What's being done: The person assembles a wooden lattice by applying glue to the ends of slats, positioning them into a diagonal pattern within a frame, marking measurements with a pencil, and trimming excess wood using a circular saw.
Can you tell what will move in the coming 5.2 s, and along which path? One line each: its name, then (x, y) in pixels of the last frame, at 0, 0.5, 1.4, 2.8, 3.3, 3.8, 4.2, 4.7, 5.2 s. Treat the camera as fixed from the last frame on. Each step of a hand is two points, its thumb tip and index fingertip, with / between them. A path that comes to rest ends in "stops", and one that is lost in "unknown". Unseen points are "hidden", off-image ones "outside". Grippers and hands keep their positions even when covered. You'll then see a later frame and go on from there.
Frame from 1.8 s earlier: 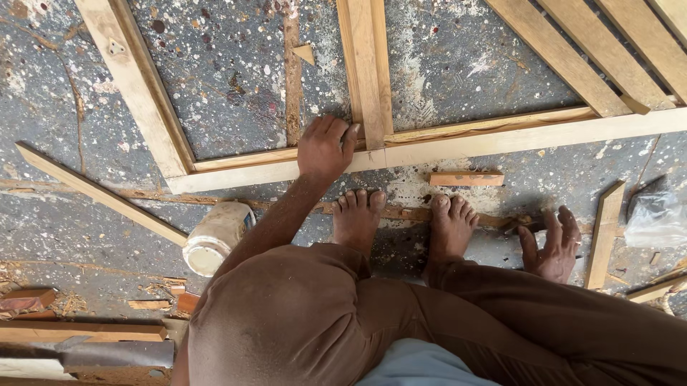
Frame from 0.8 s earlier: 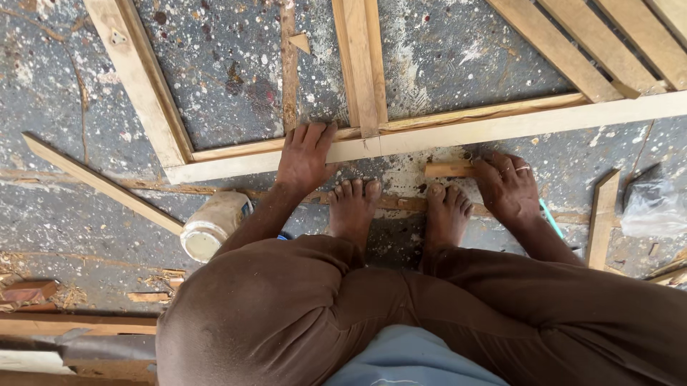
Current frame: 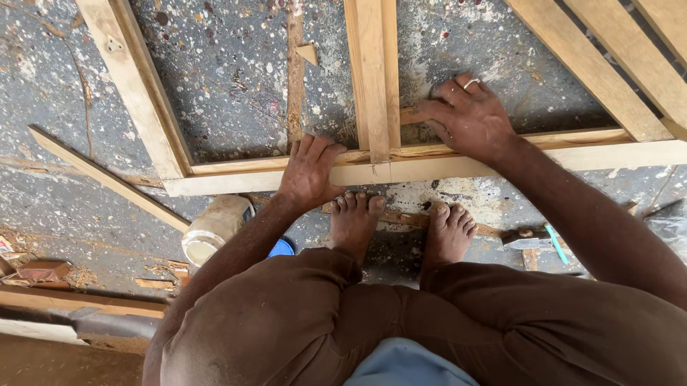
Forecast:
wooden frame with diagonal slats: (374, 54) (371, 64) (356, 79) stops
small reddish wooden block: (421, 114) (410, 120) (409, 132) stops
wooden-handled hammer: (530, 255) (530, 255) (511, 271) (387, 203) (409, 186) (404, 159) (390, 172) (368, 211) (411, 175)
left hand: (341, 187)/(340, 148) (343, 186)/(340, 147) (344, 149)/(338, 152) (332, 142)/(328, 148) (346, 154)/(338, 155) (348, 146)/(341, 147) (351, 148)/(340, 154) (333, 146)/(325, 162) (353, 153)/(337, 158)
right hand: (430, 121)/(424, 107) (419, 128)/(412, 105) (530, 245)/(555, 234) (425, 191)/(415, 161) (427, 172)/(429, 160) (436, 163)/(431, 130) (421, 168)/(417, 140) (402, 190)/(394, 176) (426, 175)/(418, 148)

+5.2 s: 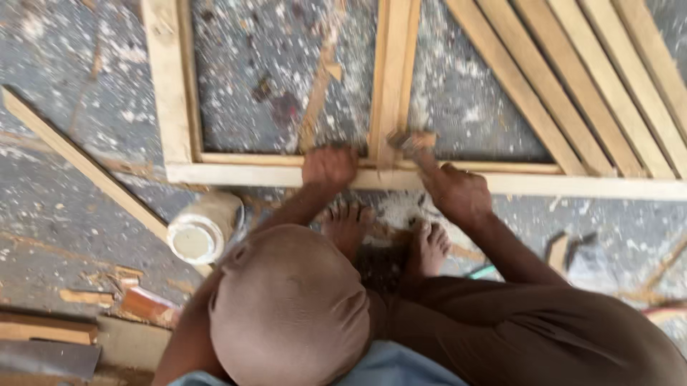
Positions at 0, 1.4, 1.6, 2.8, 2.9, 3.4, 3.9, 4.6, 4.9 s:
wooden frame with diagonal slats: (397, 38) (397, 38) (397, 38) (397, 38) (397, 38) (397, 38) (406, 23) (402, 22) (402, 10)
small reddish wooden block: (421, 139) (421, 139) (421, 139) (421, 139) (421, 139) (421, 139) (437, 130) (570, 220) (585, 230)
wooden-handled hammer: (427, 163) (464, 220) (464, 217) (460, 234) (461, 235) (486, 246) stops
small triangular wood offcut: (593, 168) (593, 168) (593, 168) (593, 168) (593, 168) (593, 168) (593, 168) (593, 168) (574, 165)
left hand: (356, 159)/(337, 163) (399, 160)/(390, 92) (403, 157)/(390, 91) (376, 146)/(357, 148) (377, 174)/(355, 158) (355, 188)/(357, 157) (353, 189)/(352, 157) (338, 174)/(347, 140) (341, 176)/(345, 139)
right hand: (425, 178)/(421, 154) (459, 234)/(473, 206) (459, 233)/(474, 205) (454, 254)/(468, 223) (456, 253)/(478, 221) (471, 180)/(473, 161) (439, 138)/(426, 131) (556, 214)/(576, 208) (571, 170)/(578, 167)

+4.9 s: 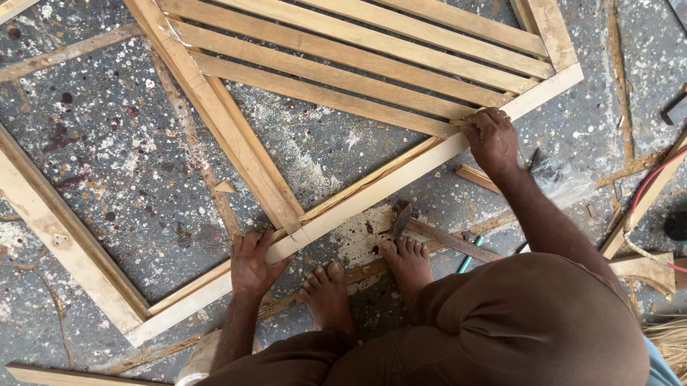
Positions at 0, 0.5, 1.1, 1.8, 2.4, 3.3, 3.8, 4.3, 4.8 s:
wooden frame with diagonal slats: (236, 127) (236, 127) (236, 127) (227, 118) (204, 127) (203, 97) (192, 77) (206, 84) (208, 87)
small triangular wood offcut: (459, 122) (467, 186) (447, 210) stops
left hand: (290, 259)/(271, 231) (291, 257)/(271, 229) (287, 259)/(265, 230) (309, 268)/(280, 234) (298, 275)/(275, 260) (256, 245)/(240, 222) (253, 231)/(231, 198) (272, 234)/(251, 203) (271, 232)/(248, 201)
right hand: (465, 125)/(468, 118) (466, 192)/(469, 178) (429, 178)/(418, 143) (544, 71)/(531, 65) (626, 97)/(616, 83) (512, 100)/(507, 95) (466, 136)/(453, 138) (434, 141)/(430, 142) (430, 145)/(428, 152)

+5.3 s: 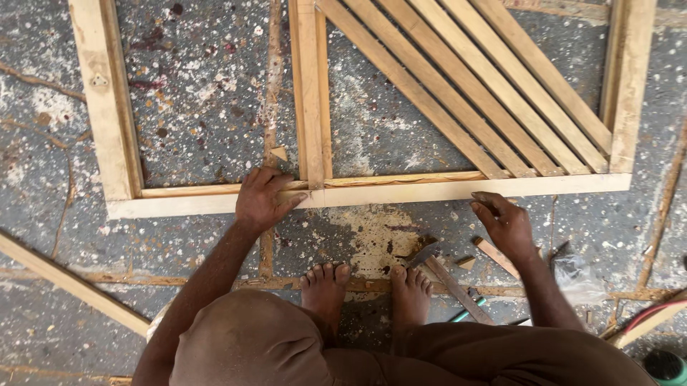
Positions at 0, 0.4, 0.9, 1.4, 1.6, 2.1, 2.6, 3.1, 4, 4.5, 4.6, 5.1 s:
left hand: (304, 199)/(291, 179) (301, 192)/(285, 177) (298, 193)/(283, 179) (297, 188)/(283, 179) stops
right hand: (475, 206)/(477, 196) (526, 122)/(540, 92) (502, 116)/(534, 94) (459, 130)/(480, 100) (443, 114)/(457, 82) (440, 101)/(445, 78) (437, 116)/(457, 83) (446, 109)/(454, 82) (462, 110)/(464, 85) (461, 121)/(459, 93) (459, 140)/(457, 115) (423, 200)/(429, 176)

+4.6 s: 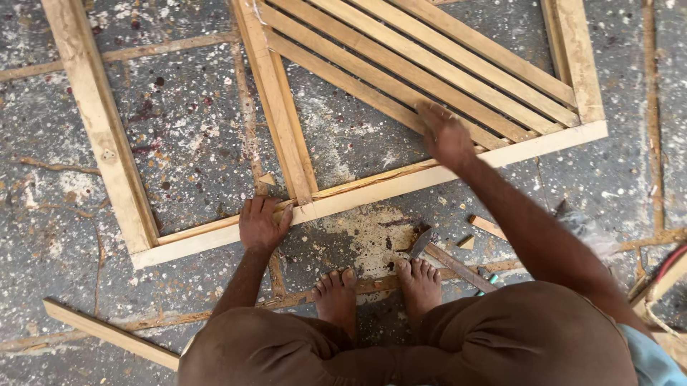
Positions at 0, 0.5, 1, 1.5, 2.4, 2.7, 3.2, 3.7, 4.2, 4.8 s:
right hand: (427, 129)/(419, 107) (409, 192)/(409, 169) (409, 192)/(411, 168) (411, 192)/(412, 168) (414, 191)/(413, 167) (414, 190)/(415, 166) (414, 190)/(415, 167) (414, 189)/(414, 166) (411, 190)/(411, 166) (441, 81)/(469, 53)

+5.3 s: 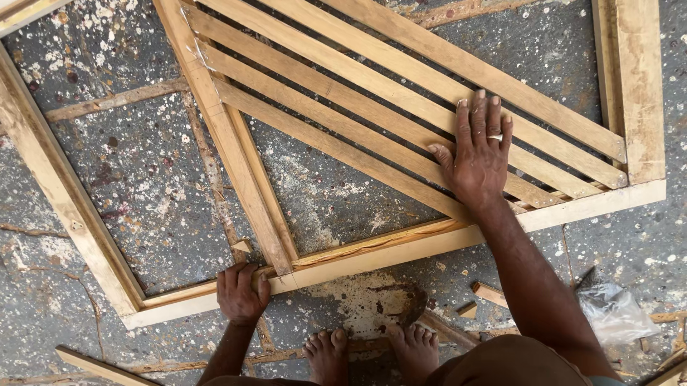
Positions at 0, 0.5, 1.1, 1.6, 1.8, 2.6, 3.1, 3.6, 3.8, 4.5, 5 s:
long wooden slat with angled end: (107, 371) (107, 371) (107, 371) (107, 371) (107, 371) outside (247, 187) (352, 184) (364, 173) stops
left hand: (260, 272)/(252, 265) (263, 272)/(255, 263) (270, 260)/(256, 254) (276, 329)/(257, 321) (236, 378)/(224, 376) outside (309, 260)/(299, 251) (329, 204)/(329, 196) (329, 183)/(331, 180) (330, 174)/(331, 173) (329, 175)/(327, 177)
right hand: (430, 145)/(464, 101) (429, 173)/(458, 127) (438, 200)/(453, 164) unknown

